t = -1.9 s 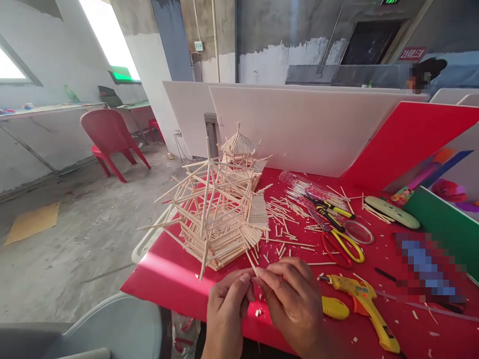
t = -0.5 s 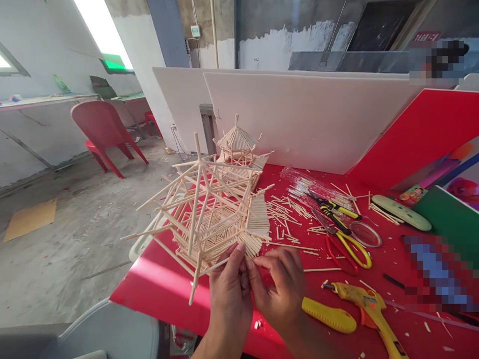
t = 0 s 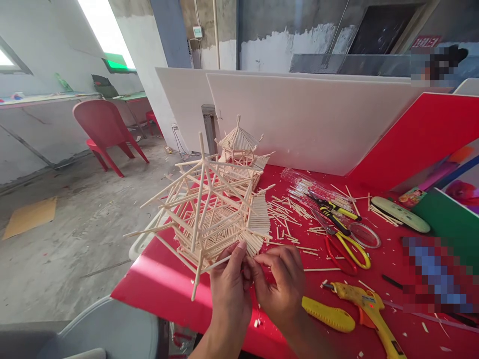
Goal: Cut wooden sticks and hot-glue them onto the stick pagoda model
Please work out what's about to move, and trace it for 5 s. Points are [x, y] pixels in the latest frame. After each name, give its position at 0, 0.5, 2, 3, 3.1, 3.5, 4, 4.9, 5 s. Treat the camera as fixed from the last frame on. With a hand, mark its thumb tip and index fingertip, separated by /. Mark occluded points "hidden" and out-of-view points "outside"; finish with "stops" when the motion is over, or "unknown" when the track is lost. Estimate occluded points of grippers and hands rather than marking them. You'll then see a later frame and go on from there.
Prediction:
yellow utility knife: [320, 311] [320, 311] [320, 311] [320, 311] [320, 311] [310, 303] [311, 329] [321, 345] [319, 346]
short wooden stick: [247, 253] [247, 255] [249, 256] [255, 281] [256, 290] [264, 304] [272, 327] [284, 339] [281, 340]
left hand: [246, 242]/[241, 261] [247, 242]/[242, 254] [248, 245]/[242, 260] [253, 271]/[251, 271] [256, 281]/[253, 278] [273, 309]/[268, 299] [283, 327]/[275, 311] [293, 349]/[279, 337] [292, 353]/[278, 343]
right hand: [256, 258]/[256, 263] [256, 258]/[256, 263] [256, 261]/[254, 263] [261, 285]/[258, 286] [263, 295]/[262, 297] [310, 311]/[312, 294] [309, 340]/[302, 302] [320, 358]/[308, 318] outside/[306, 321]

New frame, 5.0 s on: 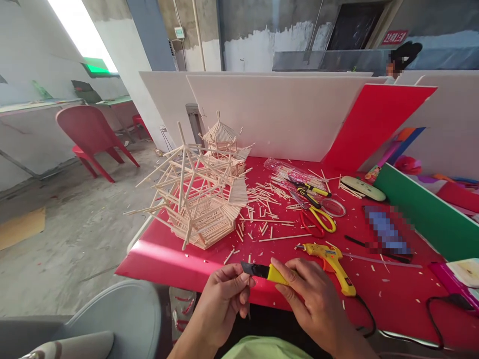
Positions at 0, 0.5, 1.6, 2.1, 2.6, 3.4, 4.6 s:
yellow utility knife: [278, 275] [302, 249] [288, 283] stops
short wooden stick: [249, 272] [246, 276] [228, 223] [228, 222] [227, 221] [228, 222] hidden
left hand: [255, 276]/[248, 277] [247, 284]/[246, 286] [223, 219]/[223, 233] [226, 210]/[223, 231] [226, 210]/[222, 225] [227, 211]/[224, 219] [229, 210]/[223, 215]
right hand: [279, 286]/[269, 262] [297, 262]/[296, 241] [234, 227]/[231, 224] [233, 227]/[231, 222] [234, 226]/[231, 221] [234, 224]/[233, 224] [343, 279]/[345, 272]

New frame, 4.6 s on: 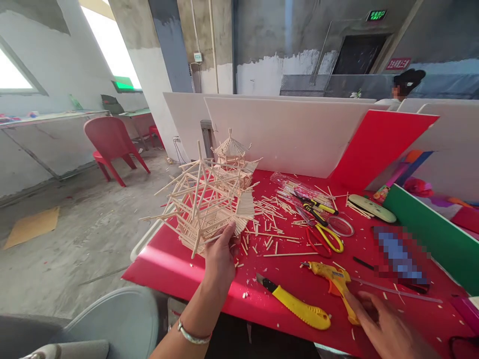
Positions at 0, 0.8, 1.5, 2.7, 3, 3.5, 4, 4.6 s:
yellow hot glue gun: [337, 278] [325, 245] [274, 216] [261, 214] [261, 214] [264, 221] [270, 228] [285, 229]
left hand: [238, 222]/[231, 226] [236, 225]/[232, 230] [237, 250]/[233, 250] [232, 247]/[233, 255] [232, 247]/[234, 254] [231, 248]/[234, 255] [235, 246]/[237, 255] [239, 246]/[240, 255]
right hand: [353, 303]/[355, 295] [315, 264]/[321, 256] [261, 229]/[280, 218] [263, 223]/[267, 216] [264, 224]/[267, 217] [268, 229]/[271, 224] [275, 236]/[277, 231] [273, 242]/[290, 230]

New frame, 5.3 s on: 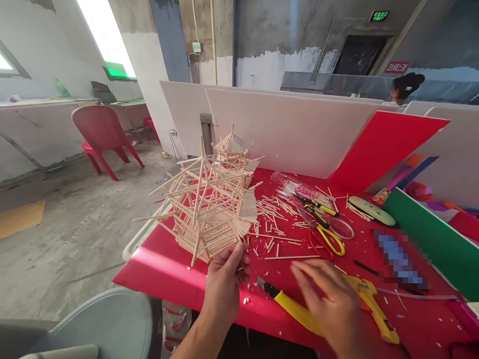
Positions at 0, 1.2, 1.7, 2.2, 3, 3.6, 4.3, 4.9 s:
left hand: [245, 245]/[246, 249] [236, 238]/[237, 260] [237, 228]/[235, 249] [237, 227]/[232, 244] [238, 227]/[234, 247] [236, 228]/[231, 247] [236, 228]/[233, 247] [236, 228]/[233, 243]
right hand: [300, 272]/[295, 265] [248, 247]/[244, 243] [247, 242]/[243, 240] stops

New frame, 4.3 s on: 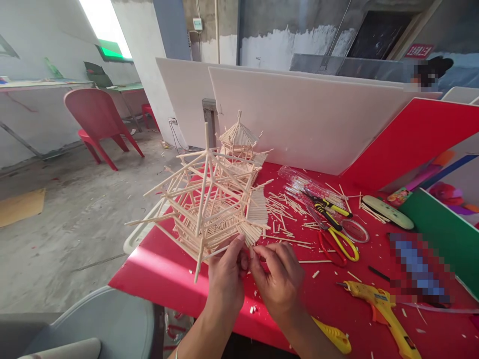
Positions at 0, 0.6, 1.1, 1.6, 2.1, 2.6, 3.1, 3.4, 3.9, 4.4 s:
left hand: [245, 235]/[241, 256] [245, 234]/[241, 252] [245, 234]/[239, 252] [247, 234]/[241, 251] [251, 239]/[244, 240] [249, 239]/[246, 245] [245, 236]/[243, 254] [244, 230]/[242, 248] stops

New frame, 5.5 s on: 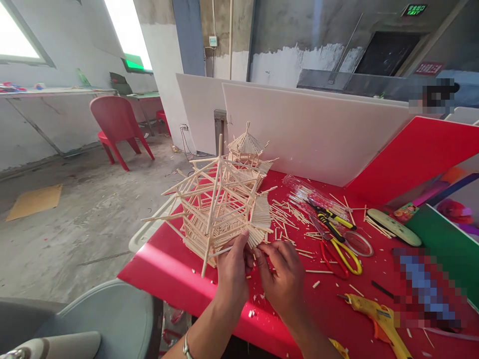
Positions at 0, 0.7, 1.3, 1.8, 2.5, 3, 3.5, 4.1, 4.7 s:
yellow utility knife: [338, 346] [338, 346] [338, 346] [301, 322] [326, 314] stops
short wooden stick: hidden hidden hidden hidden [302, 266] [274, 271] [246, 253] [245, 251] [245, 248]
left hand: [249, 232]/[245, 249] [249, 233]/[246, 252] [252, 264]/[249, 266] [253, 267]/[259, 267] [259, 267]/[259, 267] [274, 273]/[270, 275] [244, 246]/[240, 259] [248, 237]/[236, 254] [247, 236]/[236, 248]
right hand: [260, 251]/[258, 248] [260, 251]/[257, 249] [284, 270]/[279, 261] [296, 320]/[298, 303] [303, 284]/[297, 269] [282, 271]/[274, 271] [254, 259]/[252, 255] [255, 260]/[253, 254] [277, 284]/[275, 278]

